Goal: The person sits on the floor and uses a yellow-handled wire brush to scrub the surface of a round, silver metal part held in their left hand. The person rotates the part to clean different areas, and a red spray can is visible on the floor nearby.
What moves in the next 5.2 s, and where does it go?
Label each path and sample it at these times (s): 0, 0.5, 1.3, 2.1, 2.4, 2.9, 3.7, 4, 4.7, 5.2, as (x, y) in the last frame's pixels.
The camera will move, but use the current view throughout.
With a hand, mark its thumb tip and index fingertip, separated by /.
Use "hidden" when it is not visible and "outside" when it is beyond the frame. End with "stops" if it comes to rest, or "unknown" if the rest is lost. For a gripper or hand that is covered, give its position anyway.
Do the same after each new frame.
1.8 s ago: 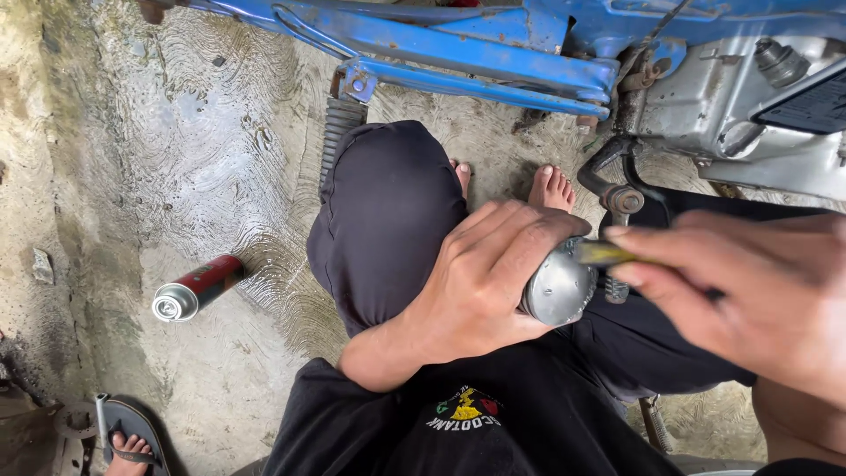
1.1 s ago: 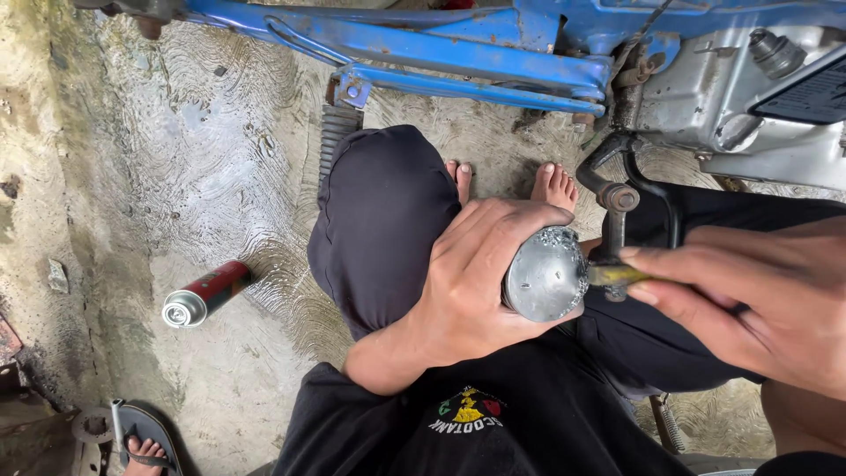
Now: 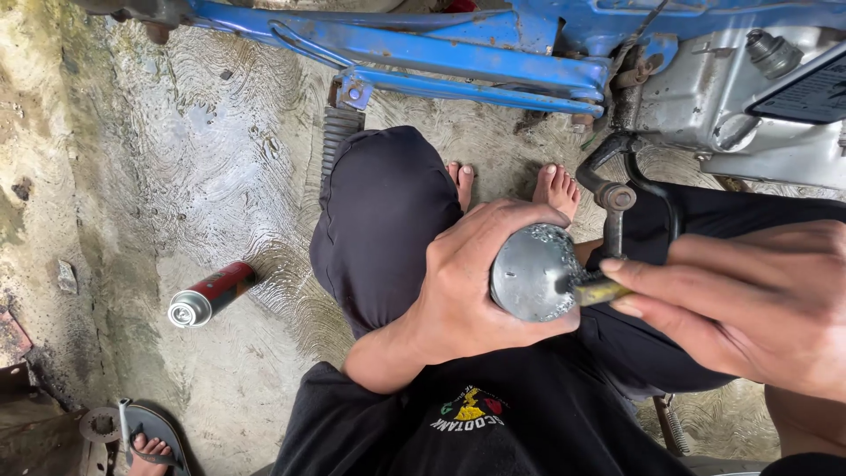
round silver metal piston: (534, 272) (542, 270) (543, 254) (543, 259) (546, 263) (540, 261) (539, 274) (508, 273) (524, 266) (490, 264)
yellow-handled wire brush: (609, 290) (605, 248) (613, 252) (577, 245) (590, 239) (606, 244) (610, 271) (628, 249) (606, 266) (631, 247)
left hand: (577, 294)/(556, 221) (586, 290)/(560, 219) (593, 237)/(539, 196) (585, 260)/(541, 206) (580, 248)/(545, 209) (577, 247)/(540, 204) (600, 300)/(566, 223) (572, 300)/(541, 226) (580, 299)/(552, 220) (527, 314)/(519, 216)
right hand: (621, 297)/(614, 258) (614, 257)/(614, 228) (618, 264)/(619, 238) (586, 259)/(598, 236) (598, 252)/(608, 228) (615, 249)/(613, 228) (612, 287)/(602, 245) (620, 259)/(615, 230) (608, 276)/(622, 252) (633, 247)/(641, 228)

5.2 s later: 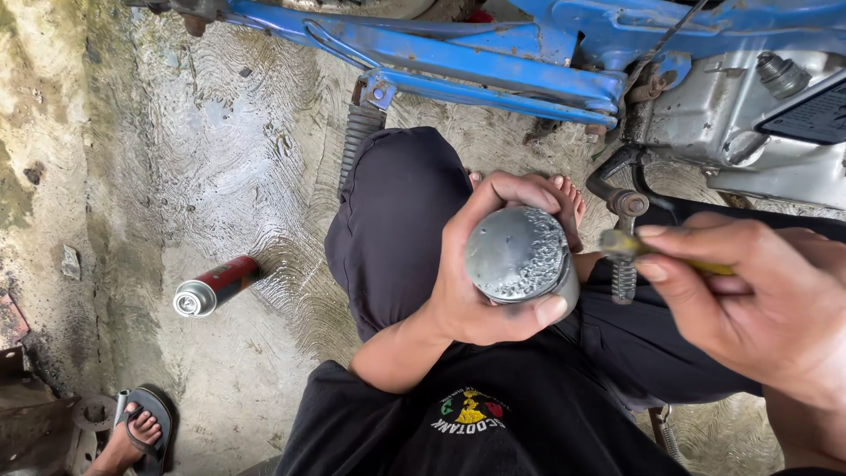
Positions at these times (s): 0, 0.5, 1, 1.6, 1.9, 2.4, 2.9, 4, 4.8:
round silver metal piston: (520, 257) (520, 256) (531, 251) (539, 263) (534, 262) (531, 258) (546, 256) (545, 265) (544, 271)
yellow-handled wire brush: (648, 253) (608, 260) (629, 261) (634, 252) (627, 247) (621, 243) (658, 254) (655, 251) (632, 265)
left hand: (556, 304)/(548, 213) (560, 302)/(537, 214) (589, 287)/(539, 204) (611, 290)/(526, 220) (599, 292)/(523, 213) (598, 284)/(520, 211) (609, 286)/(538, 208) (615, 315)/(537, 217) (611, 338)/(539, 224)
right hand: (649, 253)/(658, 235) (609, 266)/(620, 240) (622, 269)/(632, 252) (625, 266)/(629, 241) (617, 263)/(620, 238) (610, 253)/(616, 229) (663, 263)/(649, 238) (662, 262)/(678, 226) (622, 268)/(636, 239)

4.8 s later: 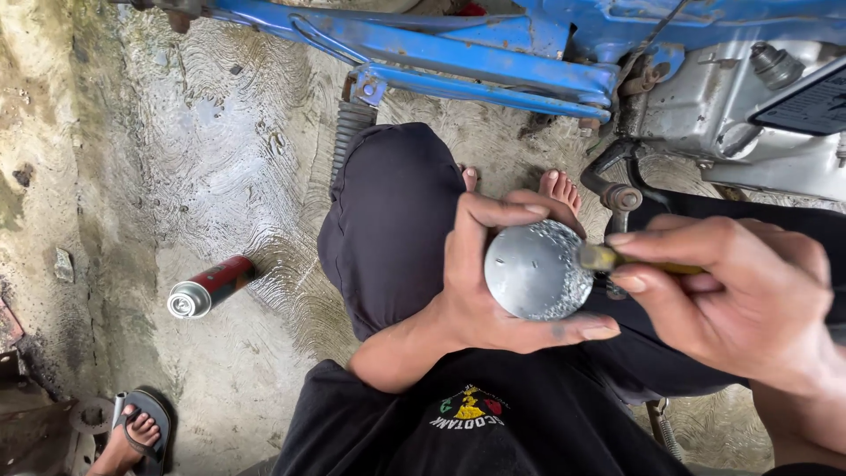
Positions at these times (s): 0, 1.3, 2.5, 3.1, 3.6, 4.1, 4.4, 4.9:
round silver metal piston: (538, 270) (530, 270) (556, 254) (550, 266) stops
yellow-handled wire brush: (627, 262) (610, 262) (608, 254) (606, 292) (603, 299) (604, 295) (607, 282) (614, 257)
left hand: (606, 336)/(533, 221) (610, 307)/(516, 226) (610, 268)/(562, 205) (610, 288)/(559, 215) (605, 298)/(559, 218) (611, 294)/(561, 219) (613, 281)/(564, 213) (604, 272)/(562, 217)
right hand: (617, 266)/(631, 236) (614, 275)/(622, 249) (618, 270)/(630, 247) (605, 311)/(617, 273) (606, 316)/(613, 276) (608, 312)/(615, 272) (609, 295)/(624, 260) (610, 271)/(628, 241)

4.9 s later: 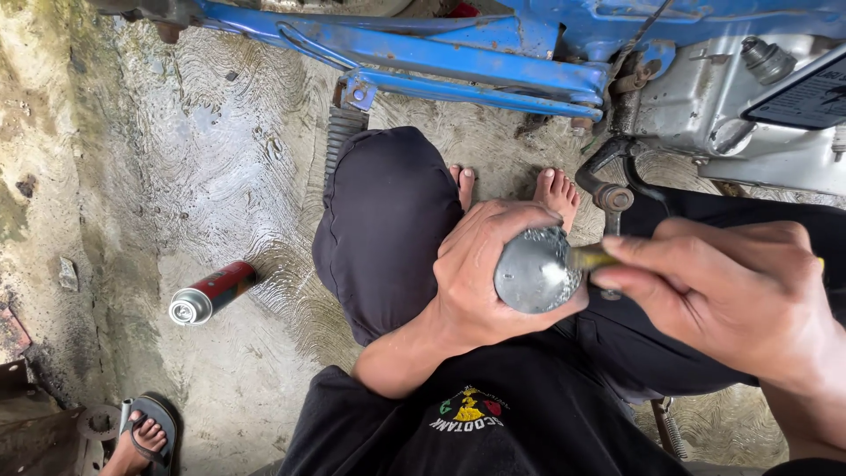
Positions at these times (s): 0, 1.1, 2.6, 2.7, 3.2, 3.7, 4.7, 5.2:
round silver metal piston: (537, 270) (538, 265) (539, 266) (539, 263) (541, 265) (541, 265) (613, 241) (633, 242)
yellow-handled wire brush: (601, 258) (596, 283) (598, 299) (610, 274) (603, 286) (599, 295) (764, 271) (726, 250)
left hand: (591, 274)/(546, 220) (606, 282)/(543, 214) (586, 278)/(548, 216) (596, 281)/(548, 212) (599, 280)/(552, 216) (599, 293)/(551, 217) (699, 269)/(634, 185) (702, 256)/(659, 178)
right hand: (598, 271)/(615, 241) (603, 300)/(616, 265) (602, 314)/(611, 276) (607, 277)/(621, 254) (601, 295)/(619, 273) (596, 309)/(611, 280) (756, 288)/(758, 248) (723, 266)/(728, 216)

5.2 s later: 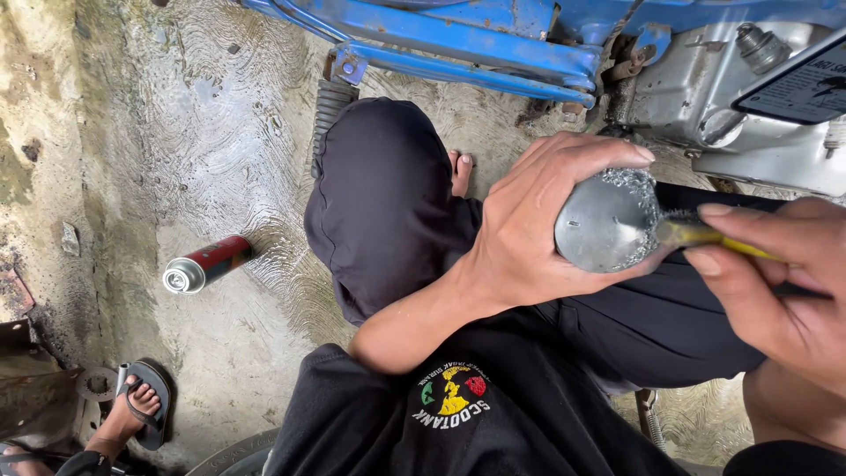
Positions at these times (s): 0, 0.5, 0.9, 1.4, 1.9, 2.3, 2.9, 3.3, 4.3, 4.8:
round silver metal piston: (608, 219) (604, 253) (601, 350) (545, 352) (500, 300) (507, 284) (504, 269) (521, 283) (532, 219) (539, 220)
yellow-handled wire brush: (709, 238) (688, 273) (727, 301) (707, 278) (618, 288) (642, 261) (626, 275) (628, 289) (637, 230) (623, 250)
left hand: (677, 238)/(636, 153) (674, 287)/(632, 186) (686, 403)/(630, 258) (627, 394)/(572, 262) (573, 339)/(522, 231) (569, 316)/(530, 217) (567, 301)/(522, 203) (578, 310)/(540, 213) (609, 257)/(546, 144) (583, 224)/(541, 154)
right hand: (704, 254)/(714, 203) (690, 295)/(684, 230) (737, 339)/(708, 245) (713, 319)/(707, 221) (626, 311)/(624, 245) (645, 290)/(650, 217) (618, 299)/(631, 235) (641, 312)/(633, 248) (628, 254)/(665, 228) (621, 267)/(631, 204)

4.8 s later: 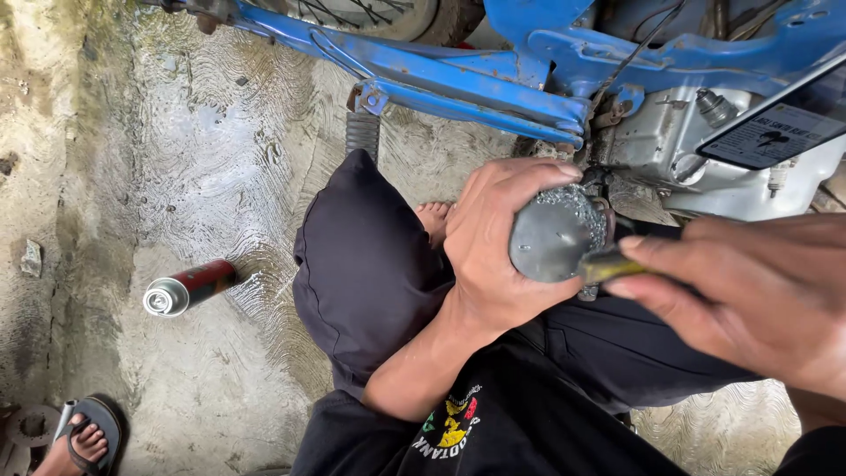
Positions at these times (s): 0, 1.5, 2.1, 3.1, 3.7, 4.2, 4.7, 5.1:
yellow-handled wire brush: (621, 267) (626, 239) (617, 274) (610, 279) (622, 247) (634, 225) (609, 275) (601, 265)
left hand: (595, 238)/(562, 179) (612, 238)/(562, 184) (611, 244)/(563, 188) (620, 257)/(571, 189) (616, 255)/(572, 190) (612, 242)/(576, 194) (611, 261)/(562, 192) (608, 259)/(563, 193)
right hand: (621, 282)/(627, 228) (622, 256)/(629, 215) (619, 296)/(630, 243) (616, 287)/(623, 236) (617, 263)/(627, 218) (625, 251)/(638, 205) (610, 290)/(619, 242) (605, 284)/(611, 233)

